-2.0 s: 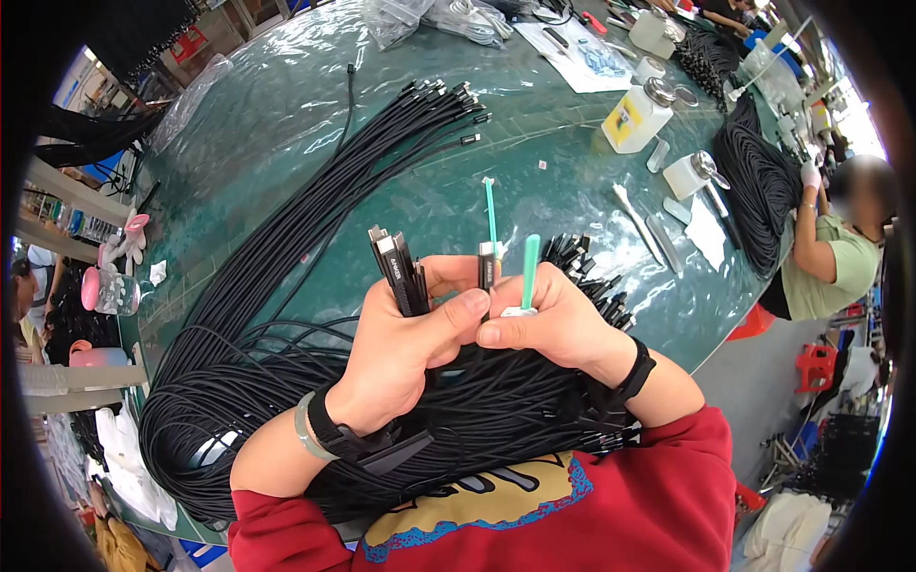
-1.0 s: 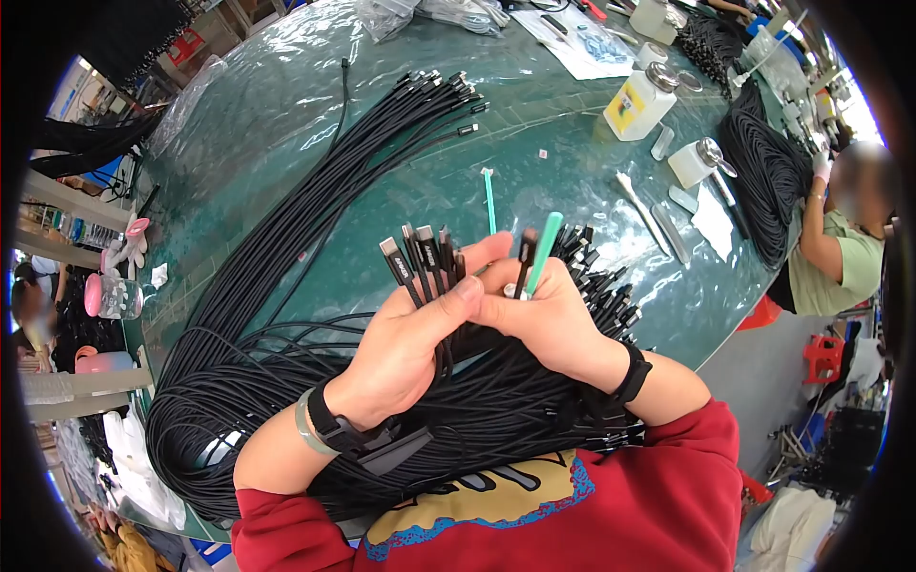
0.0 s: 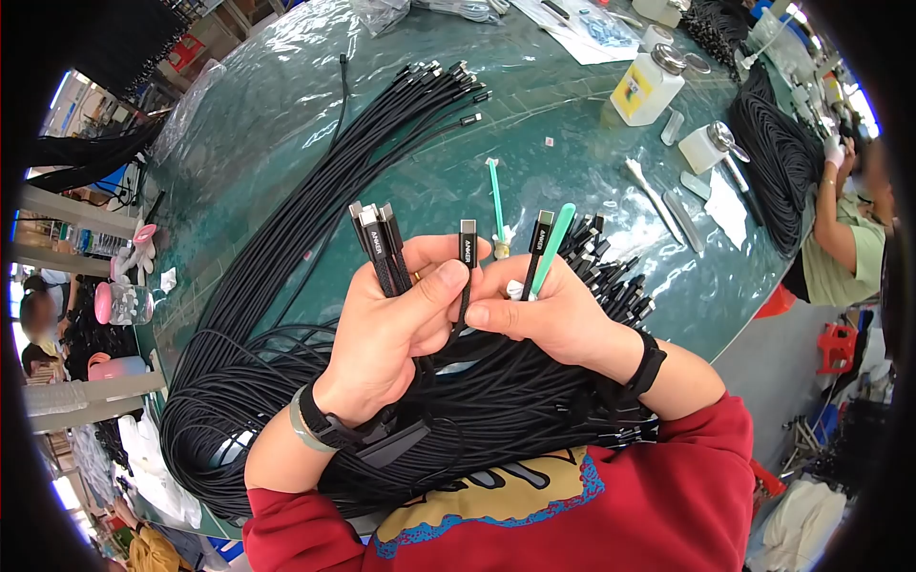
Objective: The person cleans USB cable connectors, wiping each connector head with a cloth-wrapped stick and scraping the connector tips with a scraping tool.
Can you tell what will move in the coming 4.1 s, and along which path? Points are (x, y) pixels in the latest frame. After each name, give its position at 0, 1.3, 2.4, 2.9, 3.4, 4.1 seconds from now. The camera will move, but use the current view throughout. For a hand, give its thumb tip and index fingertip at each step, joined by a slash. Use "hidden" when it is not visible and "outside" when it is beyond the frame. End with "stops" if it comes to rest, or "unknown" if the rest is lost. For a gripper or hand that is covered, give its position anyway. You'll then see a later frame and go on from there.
bunch of black USB cables: (396, 275) (394, 265) (395, 275) (391, 277) (403, 282) (442, 276)
green stick wrapped in white cloth: (548, 257) (535, 243) (557, 263) (553, 252) stops
left hand: (460, 272)/(472, 247) (444, 259)/(466, 236) (453, 254)/(472, 269) (465, 280)/(458, 244) (468, 277)/(480, 245) (466, 261)/(493, 239)
right hand: (474, 314)/(463, 312) (465, 303)/(456, 297) (465, 316)/(464, 322) (461, 332)/(473, 314) (463, 330)/(476, 309) (465, 303)/(457, 296)

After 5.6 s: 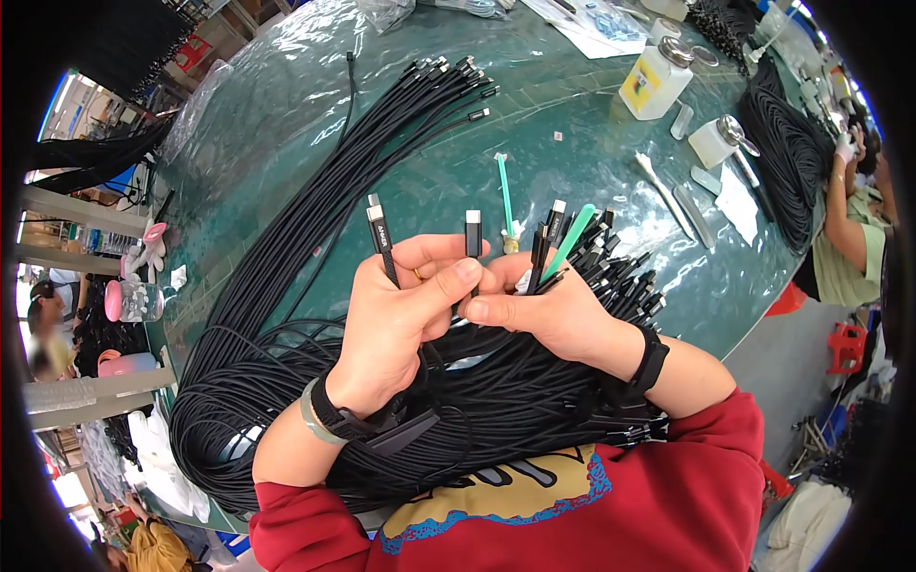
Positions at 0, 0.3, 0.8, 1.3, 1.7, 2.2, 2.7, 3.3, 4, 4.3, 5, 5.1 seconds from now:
bunch of black USB cables: (469, 279) (475, 265) (511, 303) (476, 235) (453, 245) (447, 254) (452, 256) (458, 257) (458, 256) (481, 280) (446, 250) (488, 239)
green stick wrapped in white cloth: (564, 246) (572, 242) (544, 216) (741, 176) (492, 207) (581, 204) (542, 239) (555, 288) (580, 153) (535, 181) (488, 246) (524, 210)
teal stick with yellow-banded cloth tip: (507, 202) (507, 202) (507, 202) (507, 202) (509, 206) (558, 168) (551, 166) (553, 212) (580, 143) (558, 166) stops
left hand: (466, 269)/(473, 240) (476, 276)/(485, 270) (507, 332)/(512, 334) (474, 264)/(486, 265) (464, 260)/(475, 246) (468, 264)/(480, 246) unknown
right hand: (473, 308)/(468, 305) (498, 259)/(490, 269) (525, 264)/(545, 268) (720, 204)/(721, 197) (524, 236)/(539, 222) (511, 231)/(518, 201) (499, 226)/(507, 200) (507, 230)/(516, 203) (544, 186)/(554, 170) (509, 226)/(507, 231) (440, 264)/(433, 272) (447, 266)/(440, 271)

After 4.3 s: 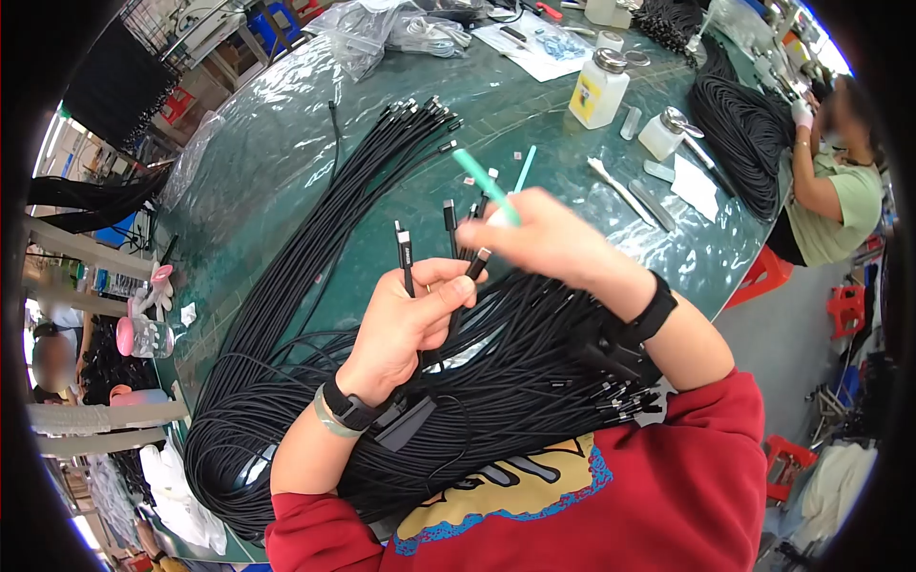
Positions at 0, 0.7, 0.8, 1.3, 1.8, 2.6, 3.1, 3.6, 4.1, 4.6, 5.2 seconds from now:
bunch of black USB cables: (455, 272) (424, 250) (455, 238) (446, 267) (423, 281) (420, 278) (423, 281) (420, 283) (445, 277) (463, 271) (469, 274)
green stick wrapped in white cloth: (490, 190) (455, 242) (480, 211) (495, 241) (496, 240) (498, 253) (506, 256) (496, 262) (480, 268) (498, 260) (503, 264)
left hand: (463, 281)/(474, 272) (400, 240)/(424, 232) (396, 241)/(427, 233) (408, 250)/(424, 221) (415, 274)/(409, 243) (414, 288)/(413, 275) (413, 282)/(427, 282) (408, 278)/(422, 274) (401, 256)/(431, 245) (414, 288)/(397, 255) (411, 280)/(401, 250)
right hand: (472, 228)/(473, 235) (420, 259)/(416, 268) (426, 261)/(422, 268) (426, 282)/(425, 288) (430, 290)/(421, 297) (424, 309)/(434, 306) (428, 329)/(444, 318) (427, 332)/(455, 315) (415, 306)/(413, 300) (424, 310)/(420, 307) (427, 319)/(419, 314)

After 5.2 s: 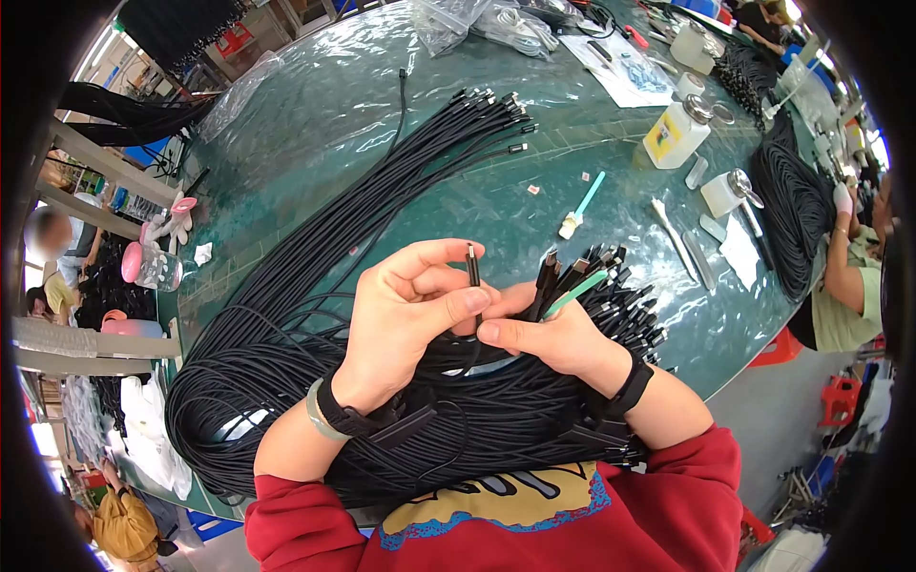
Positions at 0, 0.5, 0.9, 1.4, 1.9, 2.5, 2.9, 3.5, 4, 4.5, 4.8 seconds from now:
bunch of black USB cables: (537, 297) (533, 298) (528, 294) (530, 304) (512, 291) (502, 304) (497, 314) (508, 293) (515, 282) (546, 344) (555, 360)
green stick wrapped in white cloth: (571, 295) (565, 286) (559, 275) (536, 306) (567, 181) (568, 264) (557, 270) (579, 231) (645, 178) (596, 245) (674, 196)
teal stick with yellow-banded cloth tip: (582, 204) (582, 204) (582, 204) (582, 204) (573, 192) (576, 237) (549, 230) (573, 204) (646, 184) (632, 203) (632, 203)
left hand: (478, 291)/(471, 254) (479, 291)/(476, 251) (479, 287)/(475, 259) (507, 335)/(509, 335) (512, 307)/(510, 319) (506, 300)/(521, 310) (506, 302)/(522, 310) (507, 304)/(521, 310) (508, 302)/(516, 316) (551, 366)/(562, 369) (583, 384)/(592, 382)
right hand: (481, 333)/(470, 324) (480, 339)/(483, 313) (481, 333)/(479, 314) (510, 276)/(501, 279) (569, 220)/(593, 216) (538, 272)/(544, 253) (529, 265)/(534, 251) (538, 261)/(546, 244) (621, 211)/(632, 207) (554, 283)/(538, 293) (608, 272)/(569, 280)

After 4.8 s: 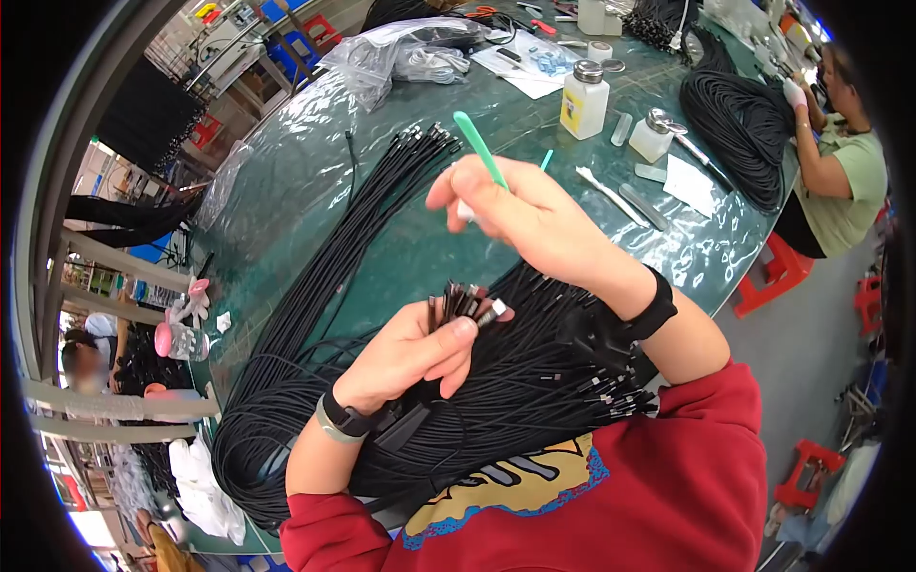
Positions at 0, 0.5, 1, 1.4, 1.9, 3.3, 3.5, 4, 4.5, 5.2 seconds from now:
bunch of black USB cables: (455, 310) (447, 310) (454, 284) (454, 286) (458, 285) (450, 288) (451, 290) (453, 284) (449, 280) (443, 274)
green stick wrapped in white cloth: (484, 157) (576, 196) (550, 218) (553, 217) (547, 220) (550, 230) (551, 224) (552, 224) (545, 245) (547, 245)
left hand: (478, 322)/(503, 325) (478, 307)/(489, 305) (483, 279)/(491, 278) (482, 280)/(492, 281) (483, 279)/(492, 282) (489, 290)/(484, 280) (490, 291)/(485, 281) (485, 278)/(491, 280) (474, 274)/(487, 283) (457, 264)/(475, 293)
right hand: (438, 228)/(434, 246) (532, 198)/(524, 234) (510, 253)/(503, 239) (507, 262)/(502, 247) (510, 259)/(505, 246) (516, 261)/(512, 254) (512, 256)/(509, 249) (507, 256)/(506, 245) (506, 263)/(504, 255) (504, 263)/(502, 256)

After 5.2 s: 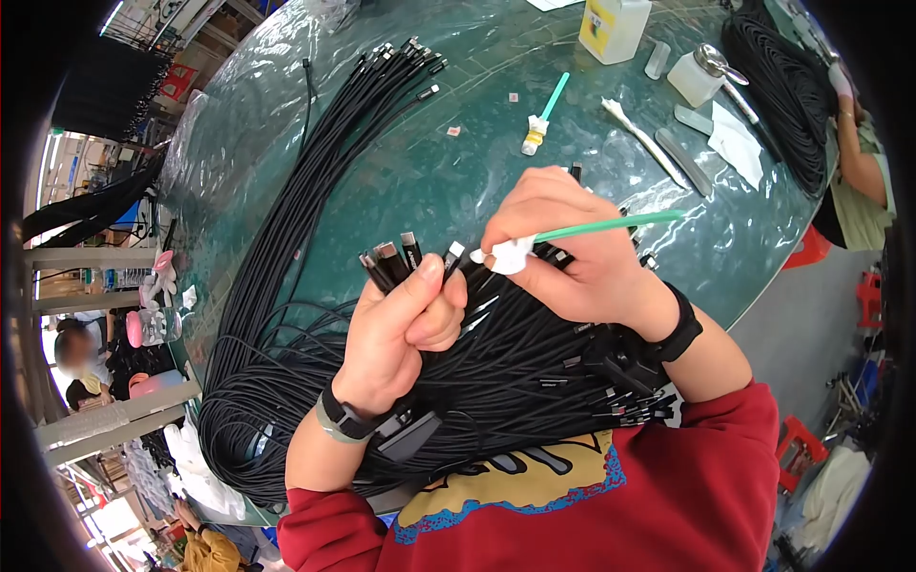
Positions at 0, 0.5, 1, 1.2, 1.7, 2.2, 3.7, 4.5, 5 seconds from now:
bunch of black USB cables: (405, 269) (420, 276) (402, 266) (422, 289) (429, 290) (431, 297) (421, 300) (423, 289) (442, 315)
green stick wrapped in white cloth: (572, 232) (596, 200) (598, 152) (593, 167) (581, 214) (581, 209) (580, 208) (583, 223) (589, 198)
left hand: (426, 253)/(455, 298) (451, 267)/(486, 302) (436, 252)/(482, 252) (462, 272)/(502, 284) (469, 275)/(501, 300) (471, 279)/(498, 308) (481, 299)/(480, 273) (474, 283)/(487, 272) (484, 297)/(481, 271)
right hand: (502, 254)/(498, 247) (514, 230)/(513, 218) (533, 203)/(532, 181) (531, 220)/(526, 201) (516, 259)/(513, 244) (515, 259)/(515, 245) (511, 256)/(509, 247) (509, 250)/(510, 245) (519, 241)/(518, 225)

